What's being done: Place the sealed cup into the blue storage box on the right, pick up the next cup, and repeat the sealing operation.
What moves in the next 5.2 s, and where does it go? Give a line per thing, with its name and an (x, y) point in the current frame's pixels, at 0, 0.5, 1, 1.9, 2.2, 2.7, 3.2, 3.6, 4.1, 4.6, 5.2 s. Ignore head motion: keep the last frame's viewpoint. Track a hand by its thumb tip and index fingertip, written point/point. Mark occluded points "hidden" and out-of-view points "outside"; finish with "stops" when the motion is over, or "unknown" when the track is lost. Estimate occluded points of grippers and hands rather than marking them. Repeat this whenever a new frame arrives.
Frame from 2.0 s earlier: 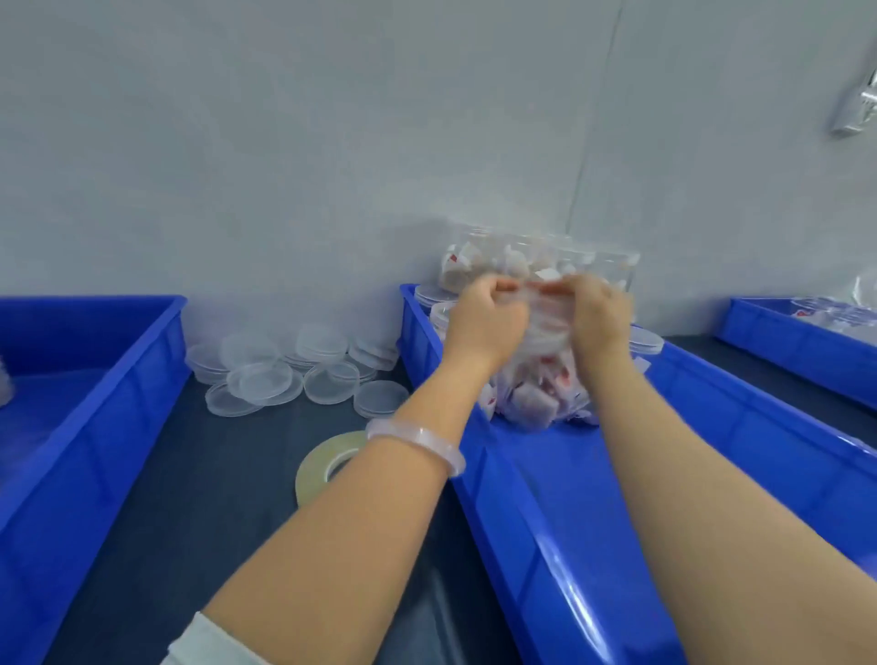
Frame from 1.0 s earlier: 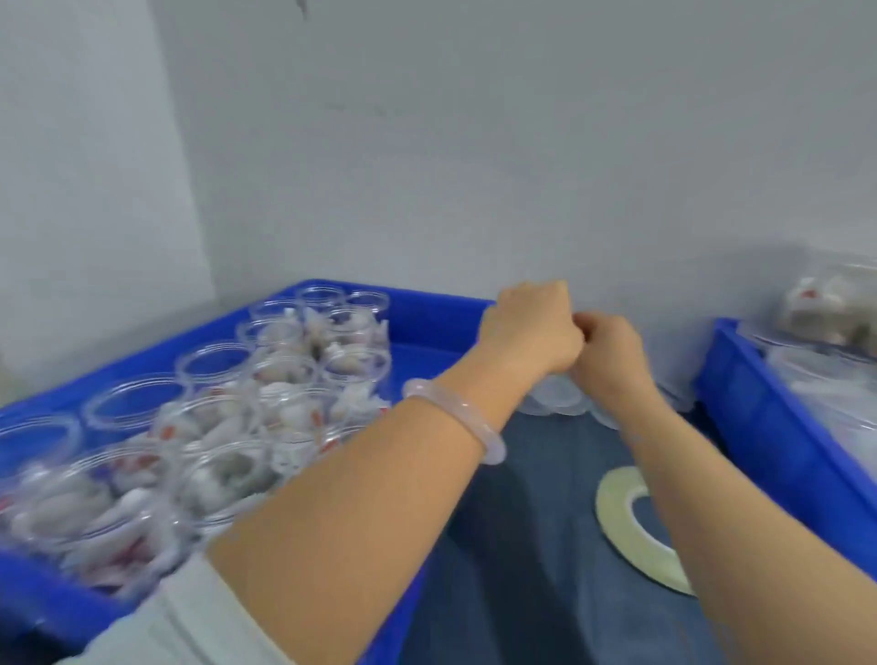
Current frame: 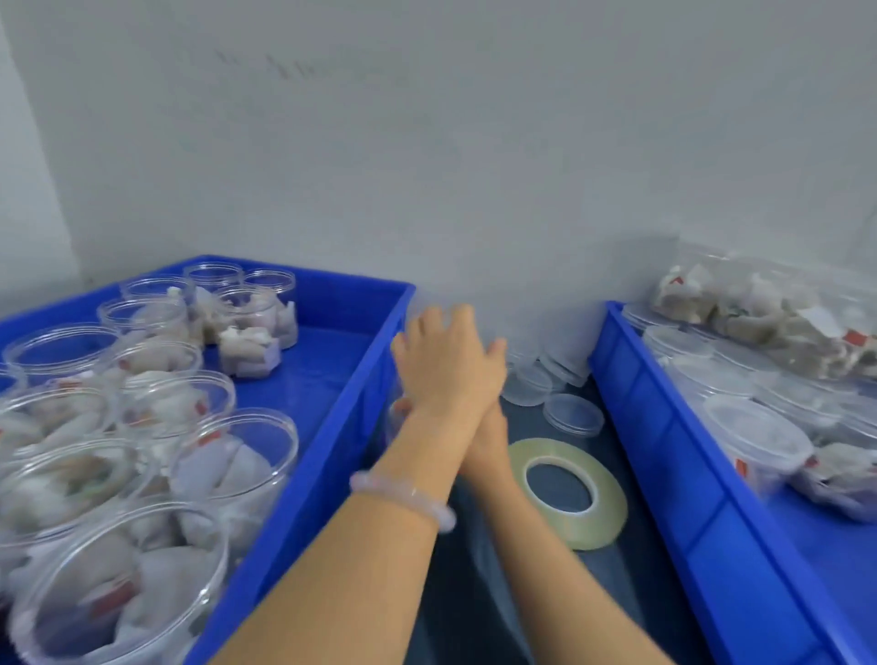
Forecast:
clear plastic cup with white sachets: (403, 418) (449, 434) (450, 424) (445, 441) (447, 446) (445, 447) (449, 444) (452, 441) (450, 437) (450, 438) (447, 444)
round translucent plastic lid: (573, 414) (580, 413) (550, 366) (442, 370) (439, 385) (441, 390) (444, 390) (449, 381) (450, 384) (446, 386) (445, 389)
left hand: (498, 335)/(465, 311) (427, 376)/(422, 362) (417, 377)/(418, 349) (393, 384)/(440, 385) (397, 386)/(436, 398) (399, 387)/(432, 407) (398, 386)/(445, 393) (398, 379)/(449, 397) (401, 381)/(444, 384) (403, 388)/(437, 405) (405, 389)/(429, 413)
right hand: (408, 404)/(429, 386) (552, 414)/(575, 408) (529, 365)/(554, 343) (422, 380)/(418, 338) (397, 390)/(409, 354) (400, 395)/(410, 368) (409, 407)/(413, 370) (416, 401)/(411, 359) (420, 393)/(413, 365) (418, 402)/(408, 373) (406, 386)/(420, 362)

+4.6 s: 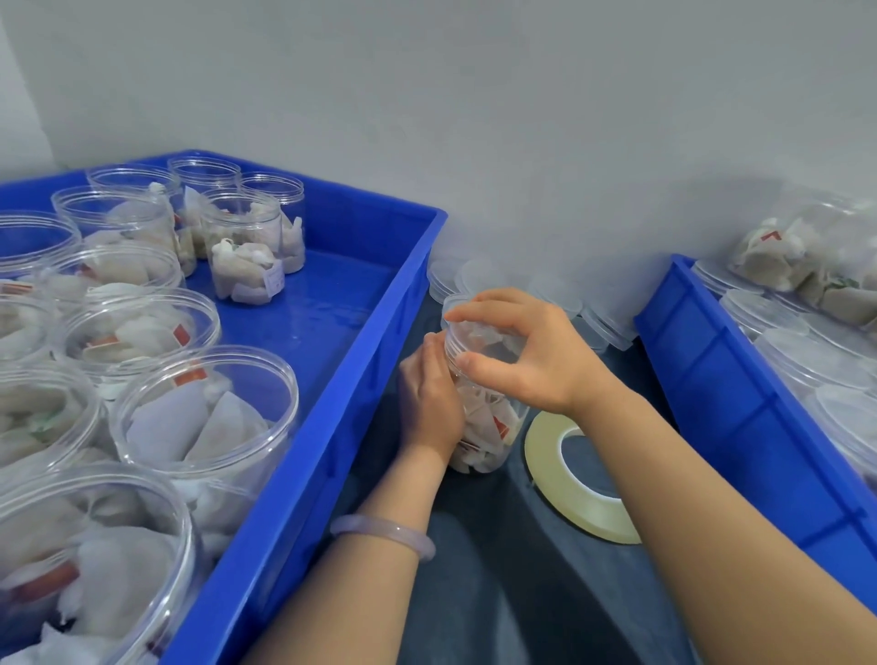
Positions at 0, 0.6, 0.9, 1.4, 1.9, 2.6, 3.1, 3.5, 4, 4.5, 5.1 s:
clear plastic cup with white sachets: (484, 403) (480, 410) (485, 417) (481, 410) (488, 415) (493, 411) (494, 411) (481, 380) (488, 375) stops
round translucent plastic lid: (485, 339) (483, 343) (487, 353) (490, 356) (491, 353) (509, 358) (506, 359) (494, 337) stops
yellowish roll of clear tape: (596, 473) (596, 473) (596, 473) (596, 473) (596, 473) (596, 473) (596, 473) (604, 469) (602, 463) (593, 461) (594, 454)
left hand: (428, 335)/(470, 360) (431, 336)/(461, 370) (437, 334)/(478, 360) (440, 335)/(486, 362) (444, 331)/(484, 353) (536, 435)/(511, 376) (544, 420)/(527, 370) (539, 432)/(422, 339) (556, 504)/(547, 461) (526, 463)/(537, 465) (526, 455)/(534, 468)
right hand: (450, 355)/(439, 318) (436, 333)/(454, 305) (442, 376)/(465, 339) (462, 394)/(475, 311) (439, 348)/(487, 312) (452, 363)/(482, 318) (458, 367)/(492, 319) (582, 430)/(572, 462) (557, 493)/(558, 476) (547, 482)/(554, 427) (543, 466)/(550, 424)

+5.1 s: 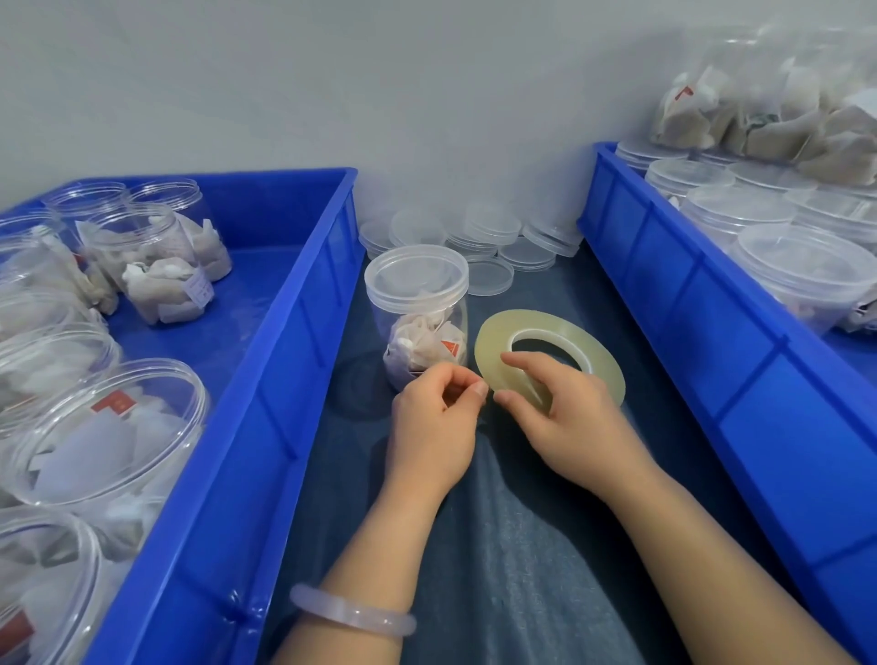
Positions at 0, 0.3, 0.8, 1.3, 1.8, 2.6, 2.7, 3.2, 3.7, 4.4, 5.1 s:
yellowish roll of clear tape: (550, 362) (550, 361) (550, 361) (563, 367) (568, 375) (555, 371) (556, 379) (562, 293) (535, 261) (519, 272) (568, 322)
left hand: (480, 382)/(488, 392) (479, 376)/(487, 386) (472, 376)/(481, 380) (456, 360)/(467, 368) (463, 365)/(468, 378) (470, 367)/(475, 370) (477, 371)/(480, 376) (451, 333)/(358, 271) (491, 316)/(397, 253) (470, 297)/(398, 264) (435, 292)/(396, 264)
right hand: (497, 387)/(498, 347) (498, 386)/(515, 335) (482, 420)/(477, 434) (467, 416)/(454, 426) (500, 395)/(495, 321) (504, 391)/(479, 391) (507, 404)/(468, 398) (495, 305)/(490, 310) (449, 305)/(453, 308) (449, 307)/(458, 308) (473, 302)/(466, 298)

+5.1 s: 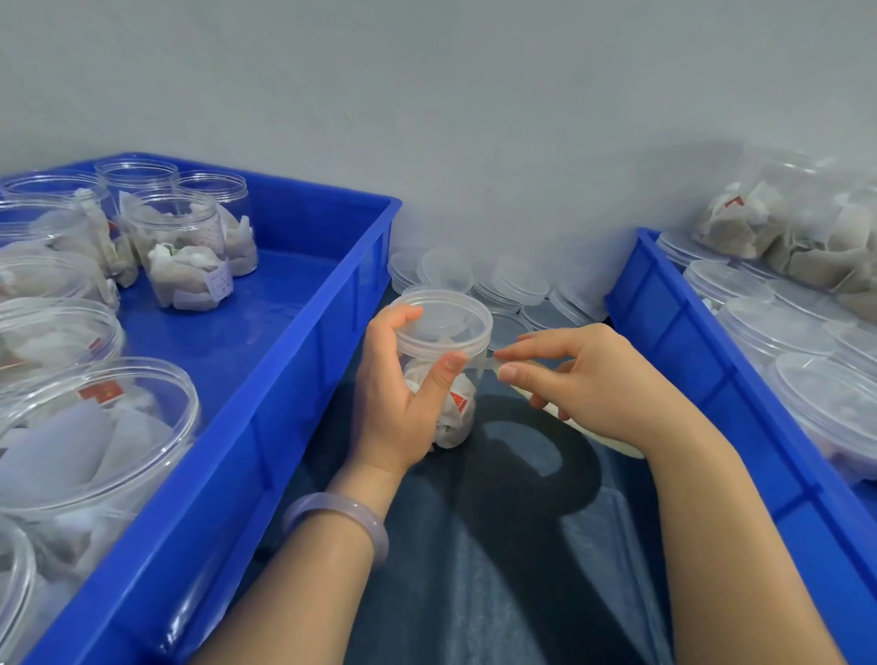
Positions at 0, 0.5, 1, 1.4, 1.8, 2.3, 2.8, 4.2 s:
clear plastic cup with white sachets: (441, 367) (444, 375) (441, 374) (487, 408) (478, 416) (497, 403) (465, 427) (469, 439)
round translucent plastic lid: (441, 322) (448, 327) (457, 305) (512, 319) (507, 320) (498, 325) (490, 336) (488, 345)
yellowish roll of clear tape: (585, 409) (586, 412) (588, 416) (659, 406) (646, 415) (611, 406) (641, 418) (626, 426)
left hand: (457, 349)/(423, 311) (466, 354)/(426, 307) (488, 332)/(447, 262) (518, 314)/(509, 294) (481, 300)/(513, 289) (565, 352)/(500, 263) (505, 321)/(495, 275) (505, 360)/(502, 309)
right hand: (493, 369)/(486, 362) (481, 353)/(490, 325) (516, 352)/(511, 325) (606, 342)/(562, 334) (555, 343)/(520, 301) (511, 380)/(522, 292) (556, 376)/(520, 323) (537, 371)/(511, 339)

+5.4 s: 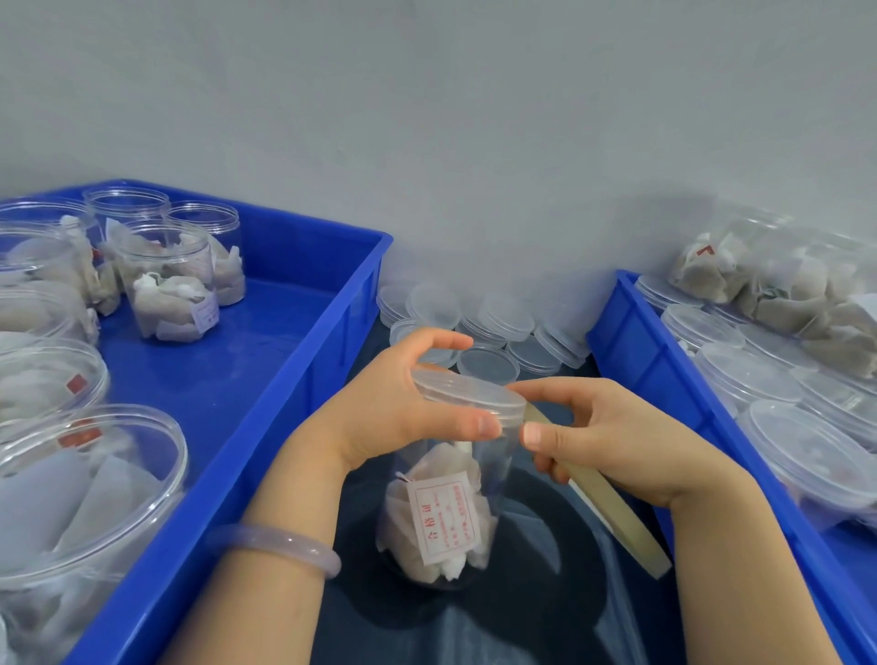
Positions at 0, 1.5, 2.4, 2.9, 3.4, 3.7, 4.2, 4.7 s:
clear plastic cup with white sachets: (447, 477) (436, 460) (437, 459) (454, 441) hidden hidden hidden (448, 436)
yellowish roll of clear tape: (596, 491) (549, 477) (551, 495) (515, 445) (501, 451) (492, 454) (453, 540) (534, 463)
left hand: (498, 438)/(486, 342) (474, 429)/(488, 384) (475, 412)/(481, 392) (478, 403)/(481, 391) (477, 423)/(481, 400) (479, 419)/(486, 397) (470, 391)/(469, 373) (468, 269)/(455, 258)
right hand: (495, 442)/(485, 394) (475, 455)/(460, 408) (467, 451)/(508, 370) (480, 434)/(458, 438) (501, 443)/(471, 465) (505, 460)/(473, 435) (471, 530)/(404, 475) (477, 445)/(489, 417)

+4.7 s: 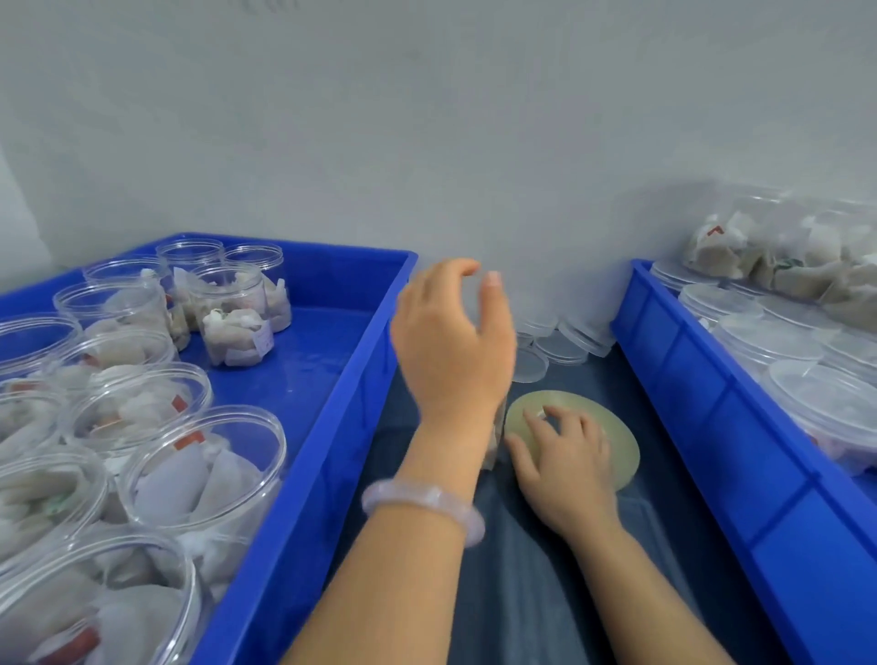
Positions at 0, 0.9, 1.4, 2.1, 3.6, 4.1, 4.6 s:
clear plastic cup with white sachets: (489, 425) (462, 411) (463, 410) (463, 410) (465, 409) (479, 418) (479, 418)
round translucent plastic lid: hidden (464, 366) (464, 365) (465, 367) (466, 365) (480, 371) (484, 370)
left hand: (493, 270)/(481, 263) (433, 350)/(444, 336) (431, 348)/(450, 338) (431, 348)/(448, 336) (427, 350)/(450, 339) (453, 360)/(459, 349) (456, 308)/(474, 321)
right hand: (517, 431)/(525, 405) (496, 394)/(506, 371) (494, 395)/(500, 383) (504, 395)/(511, 382) (511, 379)/(527, 381) (519, 310)/(494, 349) (515, 304)/(488, 314)

